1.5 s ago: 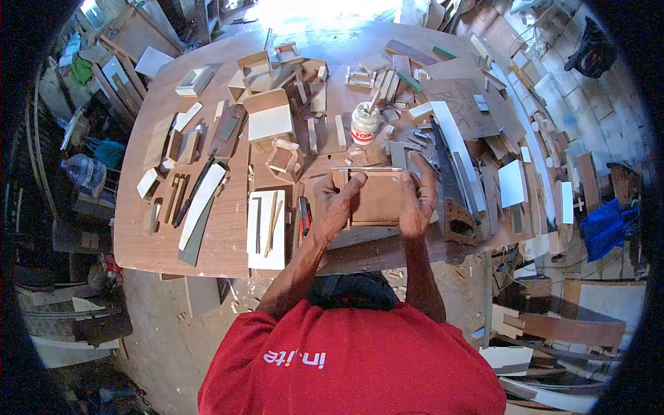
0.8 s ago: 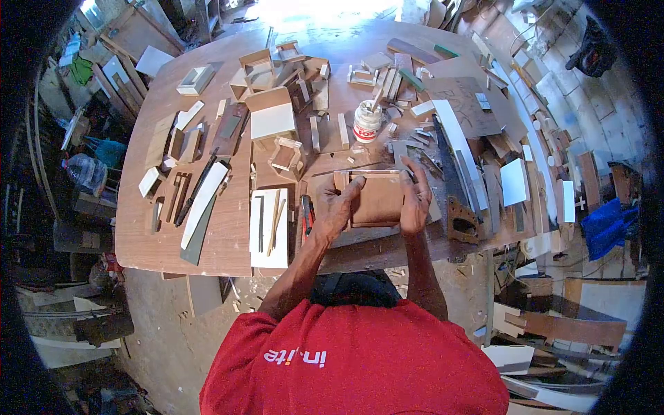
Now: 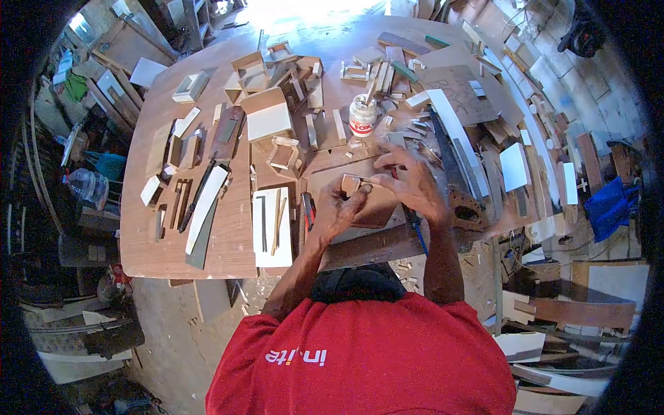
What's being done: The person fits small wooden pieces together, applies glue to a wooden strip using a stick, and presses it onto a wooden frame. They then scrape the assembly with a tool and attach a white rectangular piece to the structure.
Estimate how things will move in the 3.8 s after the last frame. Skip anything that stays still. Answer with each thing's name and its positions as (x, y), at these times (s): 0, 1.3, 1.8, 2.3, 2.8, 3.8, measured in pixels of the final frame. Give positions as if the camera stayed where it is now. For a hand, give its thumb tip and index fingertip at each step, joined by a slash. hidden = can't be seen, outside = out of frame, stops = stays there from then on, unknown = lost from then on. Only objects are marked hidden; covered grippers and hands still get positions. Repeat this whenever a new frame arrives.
small wooden panel with raised frame: (371, 199) (371, 212) (377, 231) (395, 226) (395, 203) (398, 206)
left hand: (368, 188)/(364, 192) (362, 204)/(359, 203) (358, 200)/(359, 211) (379, 205)/(379, 206) (392, 202)/(383, 192) (396, 204)/(389, 199)
right hand: (380, 177)/(384, 158) (389, 202)/(392, 174) (387, 201)/(389, 173) (403, 197)/(403, 171) (417, 194)/(417, 172) (409, 197)/(405, 185)

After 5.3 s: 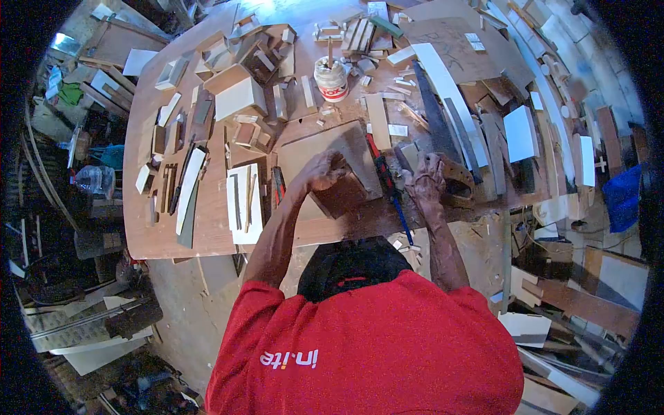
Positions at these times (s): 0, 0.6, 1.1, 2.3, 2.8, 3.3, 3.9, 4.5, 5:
small wooden panel with raised frame: (340, 193) (348, 188) (346, 192) (343, 202) (338, 207) (330, 205) (322, 196) (321, 177) (325, 168)
sanding block: (410, 159) (399, 188) (375, 203) (370, 212) (360, 209) (360, 208) (356, 199) (358, 181) (348, 158)
left hand: (344, 172)/(339, 158) (352, 180)/(344, 155) (350, 190)/(350, 167) (345, 208)/(351, 176) (343, 223)/(342, 172) (331, 235)/(331, 176) (324, 222)/(316, 156) (325, 206)/(311, 145) (332, 189)/(326, 142)
right hand: (408, 169)/(422, 152) (390, 187)/(401, 171) (369, 212)/(379, 196) (365, 223)/(376, 209) (360, 224)/(368, 209) (358, 220)/(364, 216) (356, 203)/(356, 196) (370, 189)/(366, 189) (356, 182)/(358, 171)

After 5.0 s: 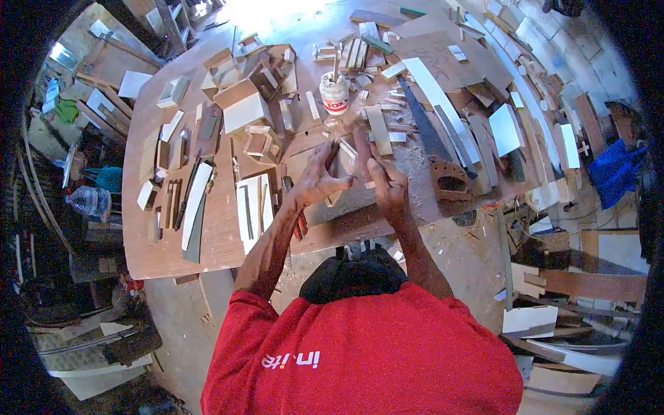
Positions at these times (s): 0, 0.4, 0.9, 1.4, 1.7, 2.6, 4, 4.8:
small wooden panel with raised frame: (342, 166) (342, 168) (342, 164) (344, 159) (340, 156) (333, 165) stops
sanding block: (364, 154) (364, 159) (367, 154) (378, 154) (400, 146) (399, 158) stops
white-faced rectangular wooden piece: hidden hidden hidden hidden hidden hidden (278, 150) (295, 146)
left hand: (351, 184)/(341, 144) (356, 181)/(341, 141) (355, 164)/(327, 140) (331, 155)/(319, 149) (324, 154)/(314, 151) (318, 166)/(311, 173) (283, 155)/(280, 149) (300, 155)/(293, 144)
right hand: (373, 176)/(373, 167) (372, 168)/(372, 148) (381, 156)/(374, 152) (390, 154)/(385, 145) (398, 153)/(402, 139) (356, 181)/(361, 155) (358, 182)/(357, 168) (364, 180)/(364, 165)

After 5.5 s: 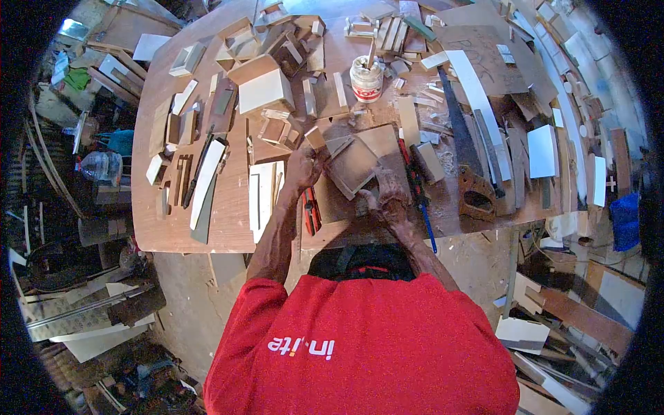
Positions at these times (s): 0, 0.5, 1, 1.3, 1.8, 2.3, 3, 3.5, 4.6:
small wooden panel with raised frame: (353, 165) (352, 165) hidden hidden hidden hidden (350, 166) (344, 162) (344, 144)
white-faced rectangular wooden piece: (317, 141) (314, 139) (317, 140) (318, 143) (320, 148) (317, 147) (319, 151) (320, 151) (332, 163)

